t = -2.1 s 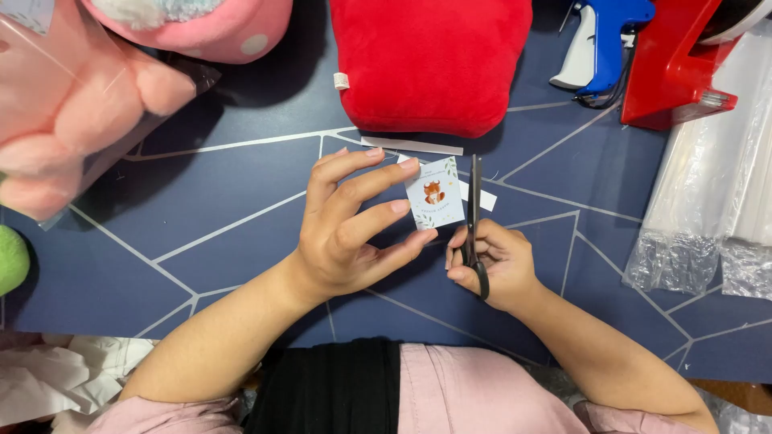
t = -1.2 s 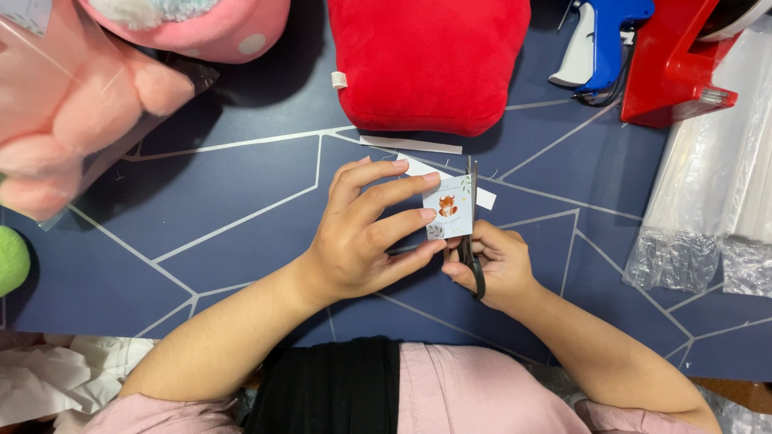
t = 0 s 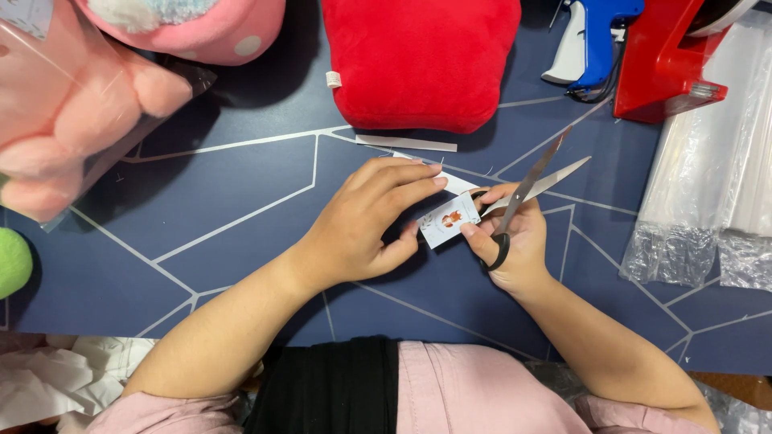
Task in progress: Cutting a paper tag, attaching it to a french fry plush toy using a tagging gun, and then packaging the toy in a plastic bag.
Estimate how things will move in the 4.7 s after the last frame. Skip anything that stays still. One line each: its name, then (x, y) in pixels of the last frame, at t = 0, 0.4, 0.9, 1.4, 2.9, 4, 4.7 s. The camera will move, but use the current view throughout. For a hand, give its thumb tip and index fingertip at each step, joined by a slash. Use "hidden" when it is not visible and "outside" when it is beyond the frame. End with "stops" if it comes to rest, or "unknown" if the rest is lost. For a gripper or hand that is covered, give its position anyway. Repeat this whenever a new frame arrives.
small paper tag with fox picture: (449, 221) (463, 211) (423, 173) stops
black-handled scissors: (515, 201) (519, 202) (470, 218) (466, 221) stops
left hand: (420, 218)/(443, 182) (443, 228)/(457, 204) (404, 198)/(401, 177) (406, 191)/(398, 159) (411, 196)/(403, 163) (406, 193)/(402, 162) (405, 193)/(408, 170)
right hand: (464, 225)/(491, 203) (465, 222)/(492, 198) (452, 274)/(451, 237) (445, 270)/(446, 239) (444, 250)/(449, 237) (440, 269)/(444, 238) (442, 261)/(448, 242)

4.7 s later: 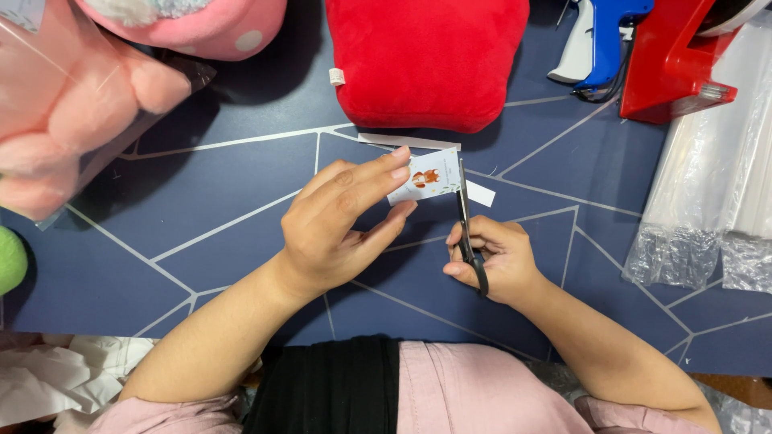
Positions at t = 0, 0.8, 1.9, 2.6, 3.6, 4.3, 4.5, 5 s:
small paper tag with fox picture: (427, 177) (431, 178) (431, 180) (418, 160) (370, 190) (391, 208) (369, 201) (381, 174)
black-handled scissors: (464, 222) (469, 225) (467, 222) (512, 209) (579, 139) (563, 131) stops
blue and white tagging gun: (603, 34) (603, 34) (603, 34) (603, 34) (603, 34) (605, 7) (592, 3) (695, 98)
left hand: (409, 196)/(414, 174) (415, 199)/(414, 172) (417, 199)/(420, 175) (402, 177)/(407, 154) (384, 179)/(381, 180) (388, 187)/(408, 177) (354, 185)/(388, 169) (362, 164)/(381, 135)
right hand: (444, 264)/(450, 244) (442, 270)/(448, 240) (444, 259)/(452, 243) (461, 224)/(481, 199) (565, 170)/(576, 129) (548, 55)/(622, 6) (558, 40)/outside (611, 142)/outside

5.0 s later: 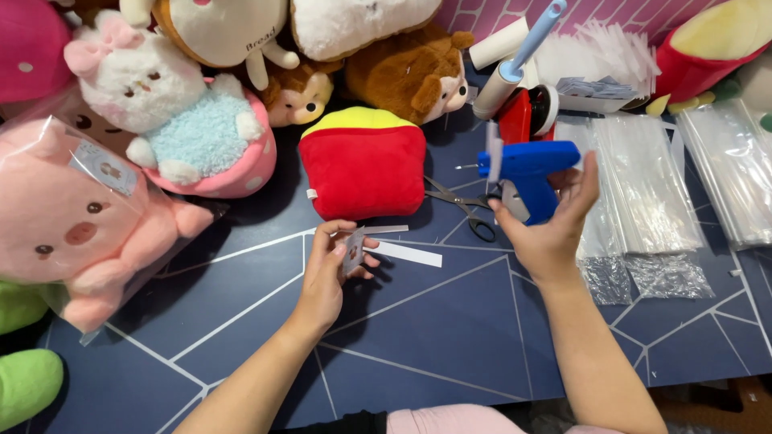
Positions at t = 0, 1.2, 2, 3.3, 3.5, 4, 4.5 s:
small paper tag with fox picture: (353, 251) (375, 252) (380, 245) (420, 243) (453, 211) (444, 205) (444, 205)
blue and white tagging gun: (528, 169) (441, 260) (440, 266) (462, 258) (488, 235) (477, 225) (478, 223)
red and yellow french fry plush: (363, 164) (363, 164) (363, 164) (363, 164) (363, 164) (367, 163) (375, 175)
left hand: (339, 244)/(350, 226) (359, 244)/(381, 232) (378, 258)/(380, 231) (406, 277)/(408, 270) (391, 265)/(394, 260) (319, 180)/(293, 170) (354, 201)/(313, 165)
right hand: (495, 202)/(590, 152) (420, 282)/(420, 270) (417, 279)/(415, 271) (447, 272)/(441, 248) (471, 240)/(465, 228) (469, 225)/(462, 222) (468, 225)/(461, 215)

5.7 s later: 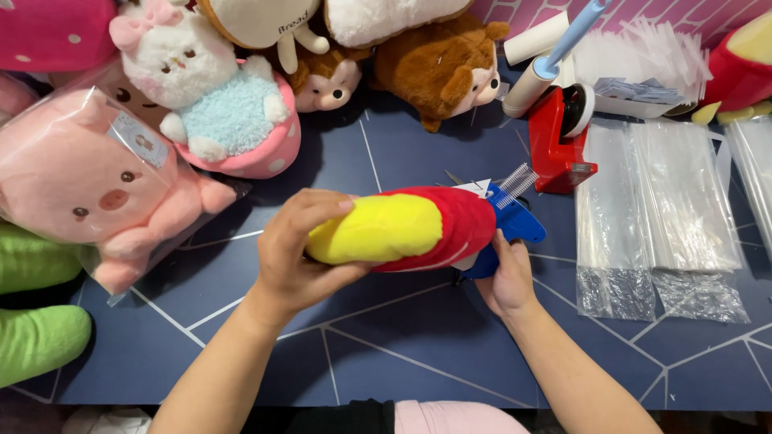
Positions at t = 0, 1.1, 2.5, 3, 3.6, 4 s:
small paper tag with fox picture: (473, 189) (434, 241) (431, 251) (442, 260) hidden hidden
blue and white tagging gun: (509, 222) (487, 242) (483, 249) stops
red and yellow french fry plush: (404, 229) (379, 299) (388, 301) (394, 304) stops
left hand: (378, 255)/(347, 208) (391, 251)/(398, 219) (402, 260)/(404, 242) (409, 267)/(412, 249) (409, 263)/(411, 248) (413, 262)/(414, 255)
right hand: (499, 221)/(485, 220) (465, 259)/(475, 252) (462, 265)/(465, 262) (473, 267)/(471, 259) (486, 279)/(468, 253) (492, 272)/(465, 257)

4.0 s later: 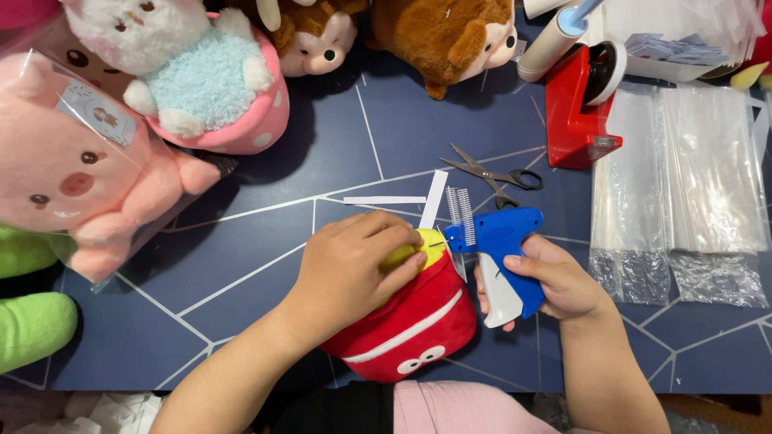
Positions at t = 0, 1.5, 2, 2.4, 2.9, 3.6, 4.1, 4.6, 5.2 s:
small paper tag with fox picture: hidden (441, 235) (435, 231) (444, 216) (447, 216) (440, 223) (441, 221) (446, 212) (438, 226)
blue and white tagging gun: (497, 241) (500, 239) (505, 222) (512, 208) (514, 207) (496, 203) (496, 201) (510, 198) (495, 202)
red and yellow french fry plush: (401, 304) (402, 253) (397, 252) (394, 246) stops
left hand: (416, 254)/(417, 246) (396, 248)/(379, 207) (385, 225)/(398, 216) (402, 238)/(390, 213) (390, 222)/(395, 215) (401, 224)/(390, 212) stops
right hand: (502, 262)/(473, 243) (475, 269)/(470, 233) (490, 256)/(479, 230) (498, 237)/(487, 213) (496, 235)/(484, 229) (487, 232)/(462, 217) (492, 230)/(464, 213) (497, 230)/(476, 211) (484, 234)/(463, 218)

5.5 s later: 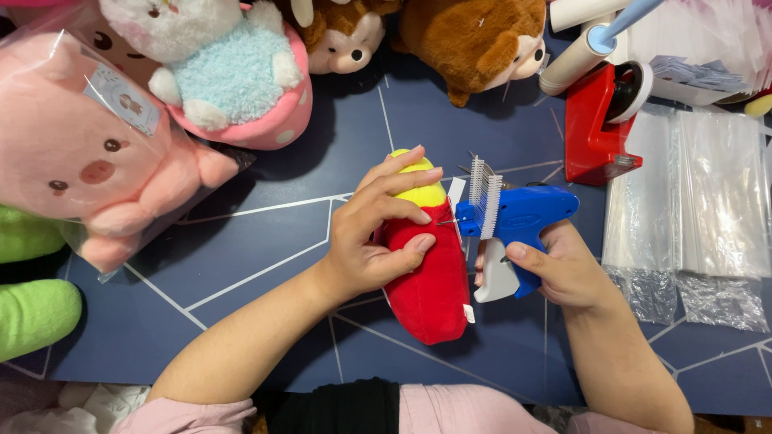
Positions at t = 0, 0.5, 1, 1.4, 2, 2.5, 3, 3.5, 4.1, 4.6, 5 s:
small paper tag with fox picture: (458, 231) (455, 228) (457, 228) (454, 228) (463, 226) (460, 231) (461, 217) (463, 213) (463, 210) stops
blue and white tagging gun: (519, 218) (517, 218) (511, 216) (508, 219) (535, 228) (535, 253) (517, 252) (520, 253) (513, 251) (504, 251) (523, 245)
left hand: (433, 233)/(423, 222) (435, 233)/(424, 222) (438, 237)/(420, 217) (438, 236)/(423, 221) (433, 232)/(417, 215) (425, 224)/(409, 210) (426, 223)/(408, 211) (427, 220)/(406, 213) (424, 219)/(408, 206) (423, 219)/(406, 213) (419, 211)/(402, 200)
right hand: (510, 249)/(482, 225) (506, 253)/(480, 228) (506, 248)/(476, 228) (504, 249)/(479, 221) (519, 255)/(521, 223) (510, 274)/(516, 239) (488, 265)/(492, 237) (488, 263)/(488, 241) (481, 258)/(490, 239) (473, 257)/(477, 232) (494, 257)/(503, 230)

